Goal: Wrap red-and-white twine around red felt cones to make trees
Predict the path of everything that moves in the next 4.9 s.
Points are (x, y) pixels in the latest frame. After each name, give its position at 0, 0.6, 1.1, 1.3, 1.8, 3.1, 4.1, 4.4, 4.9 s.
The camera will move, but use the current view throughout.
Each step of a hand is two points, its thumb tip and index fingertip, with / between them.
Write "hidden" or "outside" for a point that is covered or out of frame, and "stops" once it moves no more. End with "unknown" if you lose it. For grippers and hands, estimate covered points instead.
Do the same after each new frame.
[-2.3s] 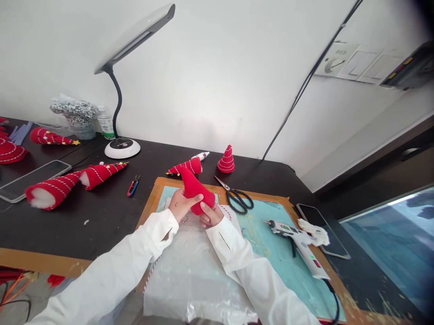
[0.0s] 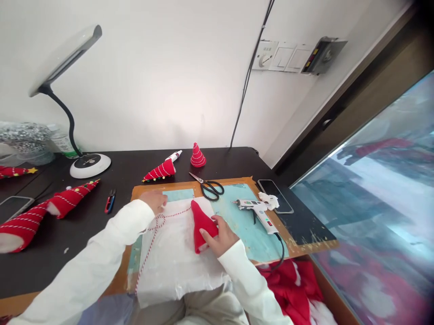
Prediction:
red felt cone: (203, 227) (199, 222) (167, 201) (161, 195) (160, 195) (160, 189) (160, 189) (161, 189) (164, 197)
white hot glue gun: (258, 211) (257, 209) (263, 211) (284, 178) (196, 185) (188, 199) (187, 200) (189, 198) (194, 193)
left hand: (166, 210)/(166, 208) (208, 206)/(201, 207) (167, 185)/(175, 181) (166, 185)/(166, 181) (162, 188)/(158, 182) (163, 190)/(162, 183) stops
right hand: (203, 228)/(212, 217) (252, 214)/(263, 214) (258, 208)/(250, 211) (278, 189)/(264, 178) (188, 191)/(188, 185) (182, 202)/(184, 204) (182, 204)/(185, 205) (182, 202)/(184, 203) (187, 199)/(187, 201)

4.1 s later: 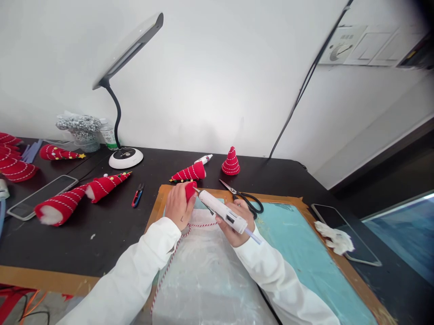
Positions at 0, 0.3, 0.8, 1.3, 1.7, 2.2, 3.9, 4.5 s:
red felt cone: (191, 191) (192, 192) (194, 202) (197, 207) (197, 207) (197, 207) (197, 204) (181, 192)
white hot glue gun: (223, 211) (226, 210) (235, 204) (234, 207) (234, 207) (232, 207) hidden (292, 245)
left hand: (194, 194)/(192, 185) (195, 194)/(194, 186) (195, 193)/(192, 188) (193, 193)/(197, 186) (193, 193)/(198, 186) (192, 192)/(196, 184) (191, 188)/(193, 185) (184, 182)/(180, 175)
right hand: (218, 215)/(220, 218) (219, 214)/(220, 215) (227, 211)/(224, 213) stops

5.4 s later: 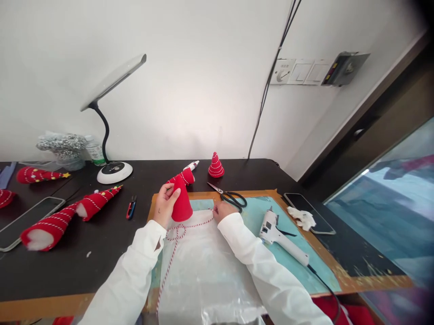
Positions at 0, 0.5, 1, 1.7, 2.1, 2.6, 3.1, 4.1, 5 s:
red felt cone: (181, 200) (185, 205) (184, 196) (185, 198) (187, 198) (187, 198) (189, 199) (189, 210) (191, 214)
red-and-white twine: (180, 231) (182, 230) (191, 215) (190, 224) (193, 225) (194, 225) (194, 226) (180, 236) (181, 238)
left hand: (179, 189)/(175, 186) (189, 197)/(185, 193) (186, 198)/(186, 193) (190, 199)/(188, 193) (191, 198)/(188, 193) (193, 200)/(189, 194) (193, 200)/(191, 195) (187, 195)/(189, 194) (188, 195)/(193, 192)
right hand: (216, 211)/(215, 210) (217, 213)/(214, 212) (227, 178)/(229, 176) (195, 192)/(197, 194) (194, 193)/(196, 196) (193, 194)/(198, 196) (194, 194)/(197, 197) (197, 195)/(198, 196) (204, 189)/(205, 191)

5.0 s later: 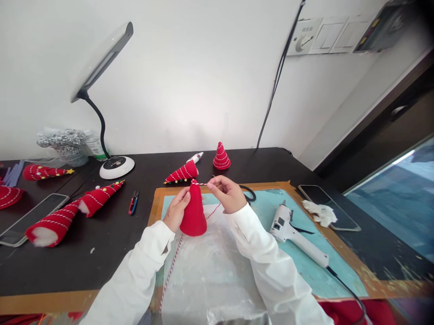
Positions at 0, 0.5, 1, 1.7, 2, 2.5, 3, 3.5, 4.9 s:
red felt cone: (194, 211) (197, 218) (196, 220) (199, 198) (196, 203) (190, 212) (191, 215) (203, 188) (202, 190)
red-and-white twine: (181, 240) (182, 244) (177, 252) (191, 229) (186, 241) (181, 251) (183, 251) (200, 227) (203, 234)
left hand: (190, 191)/(196, 187) (194, 196)/(200, 193) (194, 194)/(195, 190) (200, 204)/(195, 190) (191, 203)/(197, 195) (184, 203)/(201, 208) unknown
right hand: (207, 184)/(209, 186) (203, 186)/(205, 188) (191, 201)/(191, 191) (215, 177)/(214, 180) (213, 179)/(214, 184) (204, 190)/(192, 185) (209, 196)/(197, 185) (217, 175)/(218, 176) (214, 190)/(207, 176)

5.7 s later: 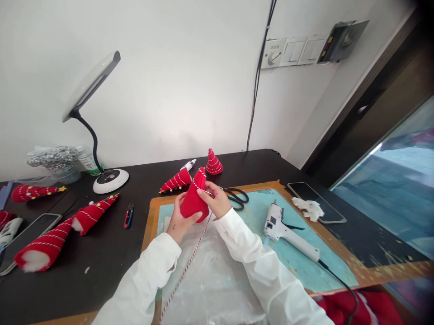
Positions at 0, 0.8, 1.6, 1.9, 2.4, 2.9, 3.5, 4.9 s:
left hand: (200, 212)/(186, 192) (188, 201)/(184, 193) (180, 197)/(199, 206) (188, 204)/(182, 189) (193, 205)/(187, 194) (187, 202)/(186, 192) stops
right hand: (198, 188)/(199, 185) (206, 184)/(210, 184) (199, 195)/(196, 193) (200, 188)/(199, 185) (199, 187)/(201, 185) (203, 188)/(206, 183) (204, 188)/(207, 186) (194, 200)/(196, 190)

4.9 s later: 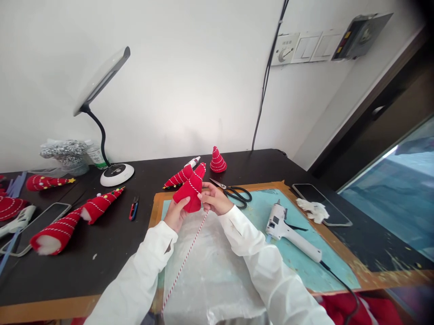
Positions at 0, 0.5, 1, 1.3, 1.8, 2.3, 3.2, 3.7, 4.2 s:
red felt cone: (191, 190) (183, 186) (189, 192) (191, 191) (189, 186) (184, 182) (192, 186) (189, 189) (188, 188)
left hand: (190, 196)/(188, 189) (176, 191)/(182, 190) (179, 191)/(196, 200) (174, 190)/(184, 186) (181, 191)/(182, 188) (175, 191)/(181, 187) (185, 194)/(187, 188) (191, 197)/(188, 189) (188, 196)/(183, 188)
right hand: (198, 196)/(200, 186) (200, 193)/(198, 198) (196, 198)/(193, 190) (197, 193)/(198, 191) (194, 200)/(197, 191) (196, 193)/(197, 196) (197, 191)/(200, 194) (196, 193)/(201, 192) (203, 191)/(206, 187)

